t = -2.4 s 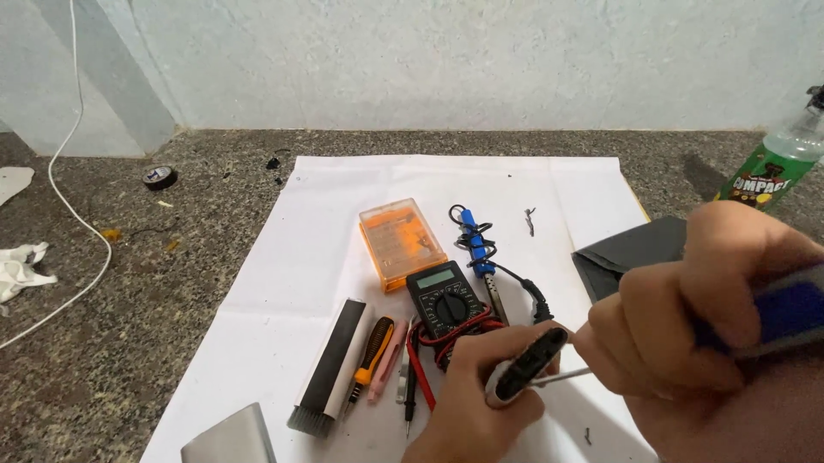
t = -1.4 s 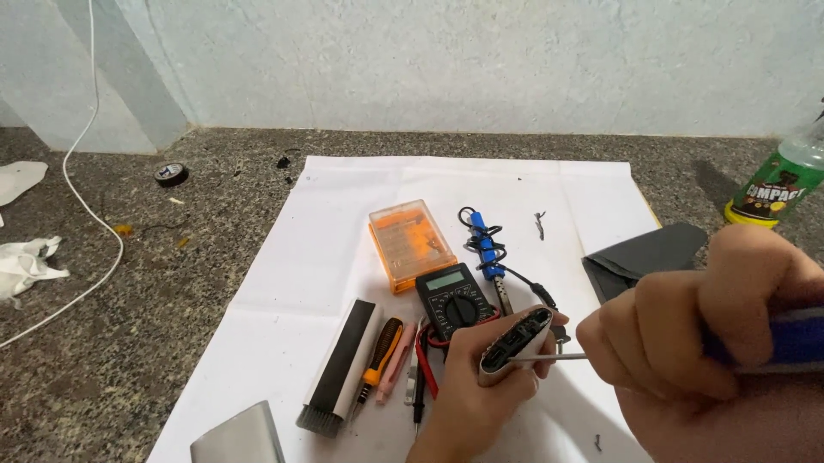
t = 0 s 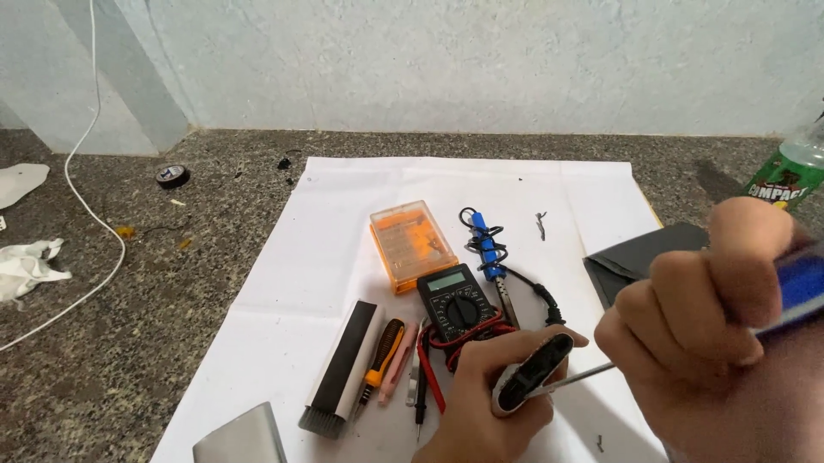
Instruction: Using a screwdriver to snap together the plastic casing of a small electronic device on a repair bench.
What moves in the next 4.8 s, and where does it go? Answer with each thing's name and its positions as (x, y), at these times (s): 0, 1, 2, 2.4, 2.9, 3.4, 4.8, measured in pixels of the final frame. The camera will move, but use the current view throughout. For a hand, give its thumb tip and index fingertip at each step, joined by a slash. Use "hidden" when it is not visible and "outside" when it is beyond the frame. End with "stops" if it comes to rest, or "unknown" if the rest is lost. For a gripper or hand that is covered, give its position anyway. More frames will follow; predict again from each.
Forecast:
silver power bank with black end: (530, 374) (538, 390) (536, 374) (534, 367) (529, 362) (525, 359) (498, 341)
blue and grey handled screwdriver: (727, 319) (692, 289) (761, 339) (759, 353) (732, 289) (731, 290) (723, 334)
left hand: (532, 402)/(585, 351) (541, 410)/(558, 342) (539, 403)/(583, 344) (537, 393)/(582, 338) (538, 380)/(577, 335) (537, 380)/(575, 335) (523, 354)/(548, 318)
right hand: (789, 247)/(757, 322) (759, 163)/(719, 262) (787, 278)/(768, 344) (802, 295)/(768, 367) (800, 195)/(749, 290) (801, 196)/(750, 290) (798, 288)/(722, 351)

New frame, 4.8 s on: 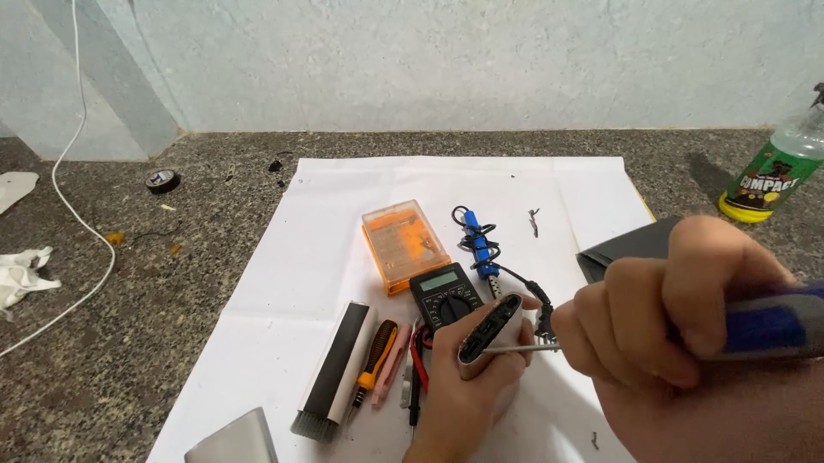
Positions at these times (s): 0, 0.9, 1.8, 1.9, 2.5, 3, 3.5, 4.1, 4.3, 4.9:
silver power bank with black end: (492, 340) (485, 335) (484, 336) (484, 336) (485, 335) (485, 333) (489, 336) (517, 359) (513, 354) (495, 341)
blue and grey handled screwdriver: (708, 329) (697, 337) (690, 336) (690, 336) (693, 334) (695, 333) (700, 332) (726, 302) (721, 305) (707, 332)
left hand: (518, 352)/(541, 316) (511, 352)/(533, 313) (511, 352)/(532, 315) (510, 353)/(533, 317) (514, 345)/(535, 313) (513, 349)/(533, 314) (518, 352)/(536, 315) (536, 373)/(566, 332) (533, 366)/(554, 337) (524, 349)/(539, 322)
right hand: (779, 282)/(709, 346) outside/(688, 353) (811, 284)/(686, 351) (807, 279)/(687, 351) (807, 276)/(688, 351) (816, 291)/(689, 347) (798, 282)/(698, 347) (776, 228)/(748, 300) (774, 235)/(736, 307) (786, 282)/(705, 348)

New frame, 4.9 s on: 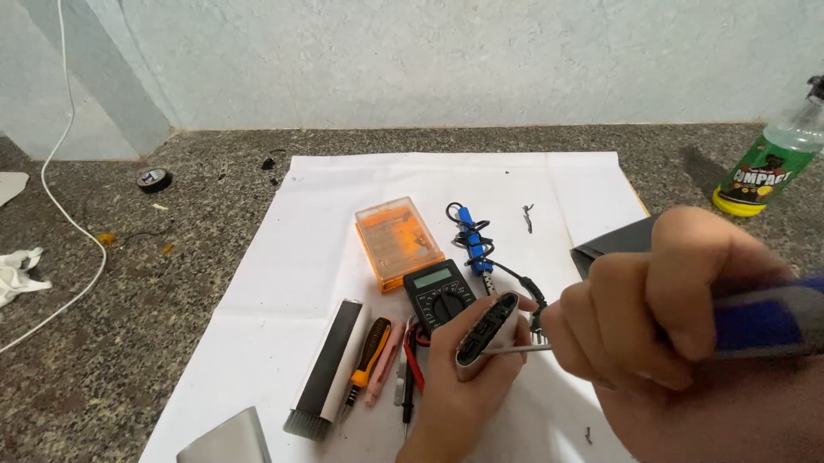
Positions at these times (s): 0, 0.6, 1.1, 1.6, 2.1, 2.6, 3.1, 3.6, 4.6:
silver power bank with black end: (488, 337) (506, 347) (545, 380) (559, 394) (556, 390) (552, 386) (499, 340) (475, 328) (527, 365)
blue and grey handled screwdriver: (695, 327) (723, 298) (702, 266) (733, 261) (742, 279) (742, 282) (717, 290) (692, 293) (739, 279)
left hand: (517, 345)/(532, 317) (535, 359)/(552, 327) (570, 394)/(590, 342) (583, 408)/(601, 345) (581, 405)/(592, 339) (571, 396)/(594, 342) (530, 349)/(548, 312) (508, 340)/(524, 299) (559, 369)/(568, 323)
right hand: (773, 275)/(694, 342) (792, 223)/(719, 308) (784, 117)/(723, 236) (771, 171)/(787, 217) (788, 164)/(808, 224) (788, 187)/(794, 246) (802, 218)/(748, 300) (788, 270)/(699, 313) (803, 189)/(800, 261)

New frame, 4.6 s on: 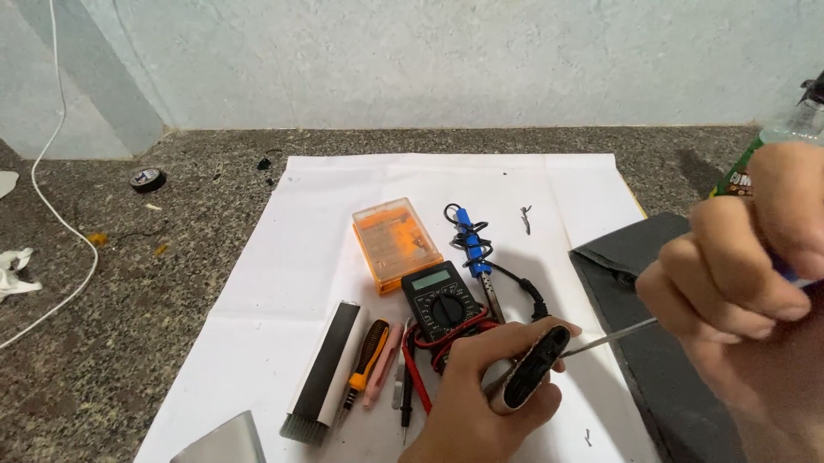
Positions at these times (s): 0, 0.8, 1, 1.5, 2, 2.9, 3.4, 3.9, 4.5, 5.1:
silver power bank with black end: (528, 370) (532, 372) (530, 370) (505, 345) (500, 344) (526, 363) (525, 366) (456, 337) (443, 330) (448, 328)
blue and grey handled screwdriver: (747, 286) (749, 298) (741, 291) (715, 302) (707, 315) (721, 309) (697, 336) (594, 402) (576, 377) (586, 364)
left hand: (561, 375)/(569, 328) (563, 376)/(573, 331) (559, 371)/(573, 330) (537, 345)/(548, 315) (535, 346)/(543, 317) (576, 385)/(530, 305) (600, 409)/(509, 322) (510, 346)/(461, 313) (496, 335)/(443, 305) (500, 335)/(435, 295)
right hand: (813, 196)/(809, 268) (821, 217)/(808, 286) (810, 208)/(779, 290) (789, 254)/(748, 325) (733, 252)/(747, 341) (789, 231)/(766, 327) (753, 312)/(721, 379) (637, 412)/(619, 444) (603, 378)/(592, 419) (628, 363)/(601, 407)

